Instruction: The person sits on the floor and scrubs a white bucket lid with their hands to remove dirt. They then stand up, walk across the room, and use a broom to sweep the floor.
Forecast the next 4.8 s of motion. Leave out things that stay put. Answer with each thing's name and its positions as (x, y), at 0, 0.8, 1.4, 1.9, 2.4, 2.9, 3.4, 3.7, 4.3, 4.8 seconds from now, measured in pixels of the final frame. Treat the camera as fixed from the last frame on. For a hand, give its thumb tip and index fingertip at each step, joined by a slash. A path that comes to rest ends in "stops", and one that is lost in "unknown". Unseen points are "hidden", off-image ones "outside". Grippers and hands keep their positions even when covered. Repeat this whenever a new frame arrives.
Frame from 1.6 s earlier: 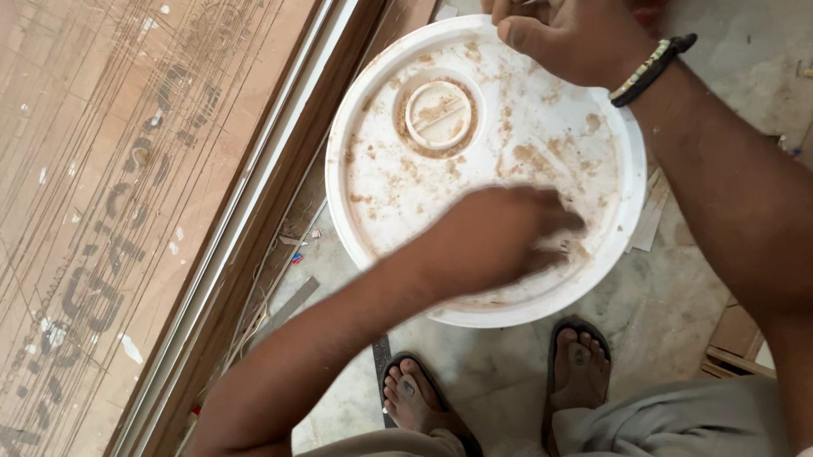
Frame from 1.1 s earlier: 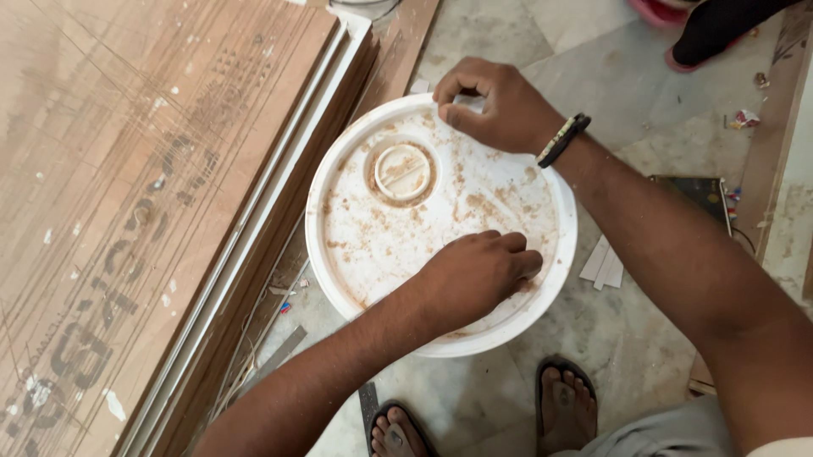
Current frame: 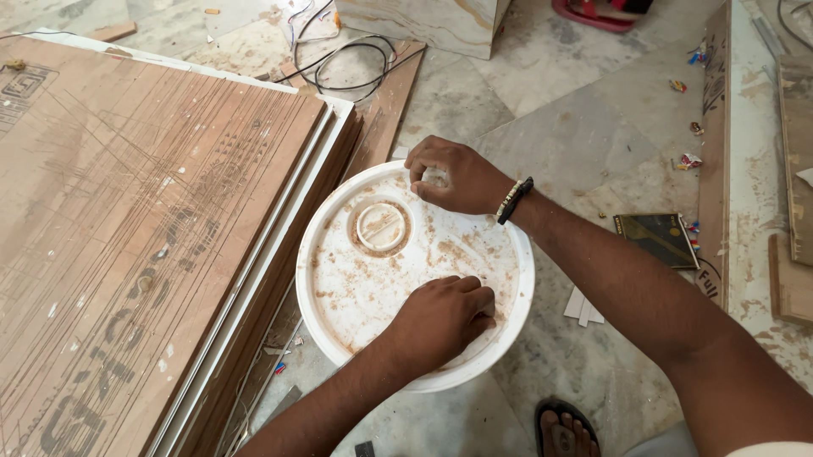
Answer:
left hand: (489, 322)/(481, 311) (482, 320)/(472, 317) (486, 312)/(473, 311) (455, 297)/(455, 276) (435, 271)/(426, 257) (446, 279)/(428, 255) (448, 277)/(427, 256) (443, 276)/(427, 254) (412, 258)/(408, 233) (353, 236)/(344, 223)
right hand: (417, 191)/(418, 184) (419, 191)/(420, 185) (419, 189)/(420, 182) (476, 197)/(477, 191) (500, 235)/(506, 226) (538, 198)/(549, 185) (492, 263)/(495, 253) (487, 255)/(490, 243) (464, 195)/(453, 167) (478, 178)/(492, 168)

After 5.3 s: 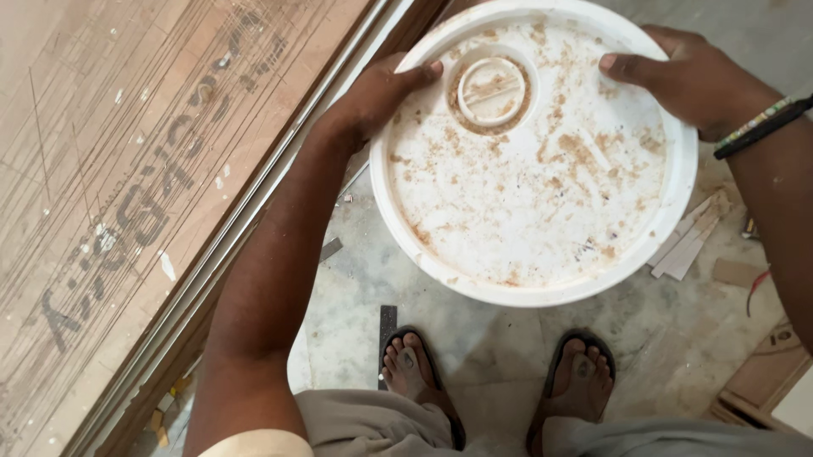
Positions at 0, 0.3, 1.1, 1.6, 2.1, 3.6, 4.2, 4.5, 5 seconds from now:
white lidded bucket: (533, 152) (540, 154) (531, 145) (523, 110) (532, 140) outside hidden hidden hidden
left hand: (435, 70)/(432, 86) (432, 70)/(433, 76) (432, 69)/(410, 71) (441, 68)/(404, 65) (451, 82)/(422, 73) (223, 304)/(231, 294) unknown
right hand: (604, 70)/(605, 49) (620, 66)/(613, 50) (623, 90)/(637, 93) (614, 54)/(635, 75) (613, 107)/(657, 93) outside/(616, 455) unknown

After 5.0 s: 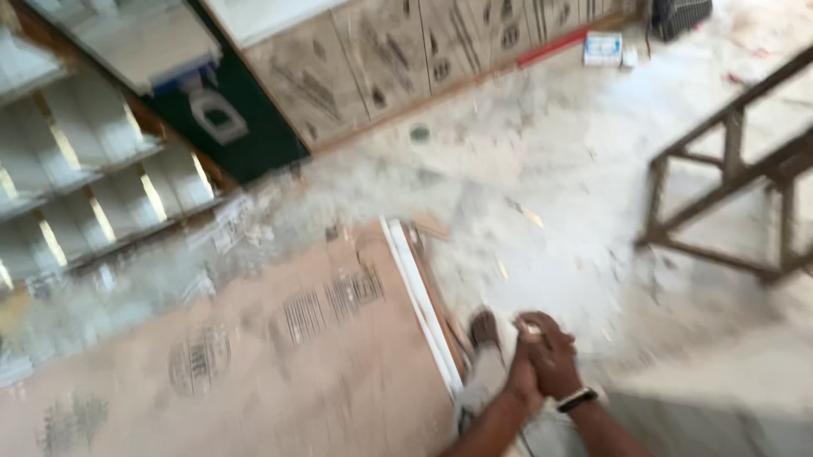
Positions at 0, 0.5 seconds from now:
left hand: (501, 308)/(530, 302) (448, 121)/(472, 129)
right hand: (521, 313)/(520, 303) (612, 175)/(614, 193)

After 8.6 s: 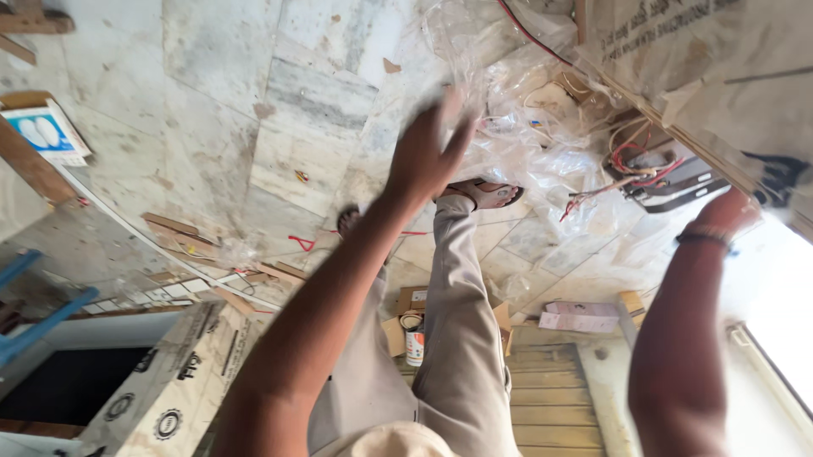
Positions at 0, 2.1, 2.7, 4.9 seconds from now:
left hand: (476, 127)/(456, 102) (373, 84)/(382, 97) (365, 121)/(368, 128) outside
right hand: (789, 166)/(793, 160) outside (493, 176)/(502, 178) outside

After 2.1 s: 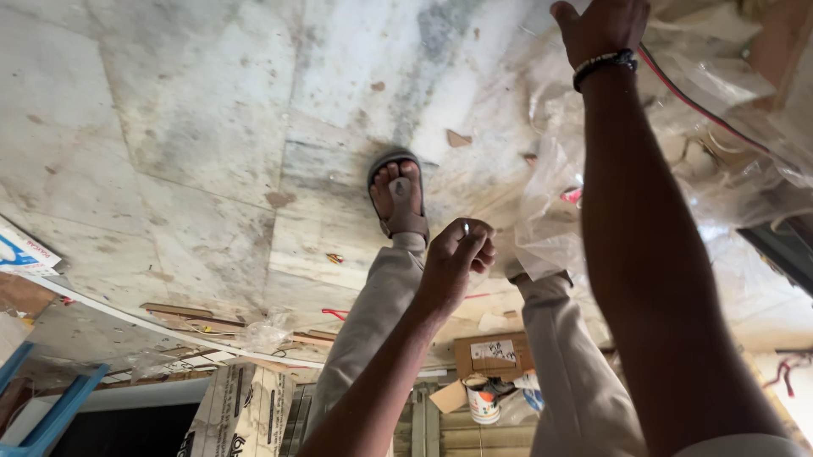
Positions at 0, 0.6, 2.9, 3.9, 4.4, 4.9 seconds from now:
red-handled broom: hidden hidden outside (478, 314) (579, 299) outside
white socket box with red wire: hidden (531, 149) hidden (654, 351) stops
left hand: (481, 229)/(490, 237) (458, 260)/(460, 263) outside outside (423, 433)/(410, 404) outside
right hand: (561, 11)/outside (609, 272)/(617, 269) outside (588, 161)/(590, 123) (458, 319)/(448, 327) (471, 447)/(462, 449)

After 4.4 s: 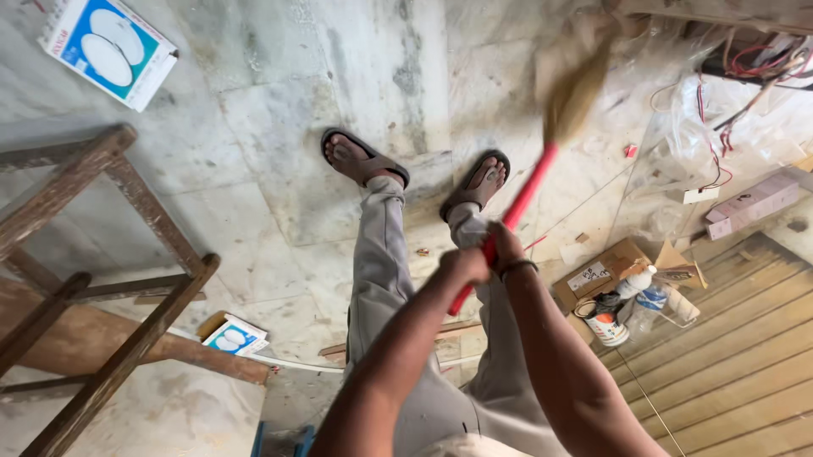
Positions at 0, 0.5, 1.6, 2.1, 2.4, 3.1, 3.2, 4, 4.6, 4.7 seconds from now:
red-handled broom: (542, 165) (584, 237) (269, 76) (482, 174) (400, 245) (359, 225) (296, 188) (293, 6) outside outside
left hand: (492, 281)/(481, 273) (485, 325)/(470, 317) (315, 236)/(318, 245) (387, 343)/(383, 347) (360, 367)/(366, 371) (322, 348)/(327, 355) (285, 315)/(292, 324) (305, 137)/(315, 155) (109, 68)/(121, 91) (92, 100)/(108, 119)
right hand: (489, 220)/(487, 228) (509, 259)/(506, 264) (275, 201)/(286, 201) (390, 286)/(388, 286) (358, 320)/(360, 323) (314, 289)/(317, 290) (274, 261)/(277, 268) (296, 75)/(290, 92) outside outside

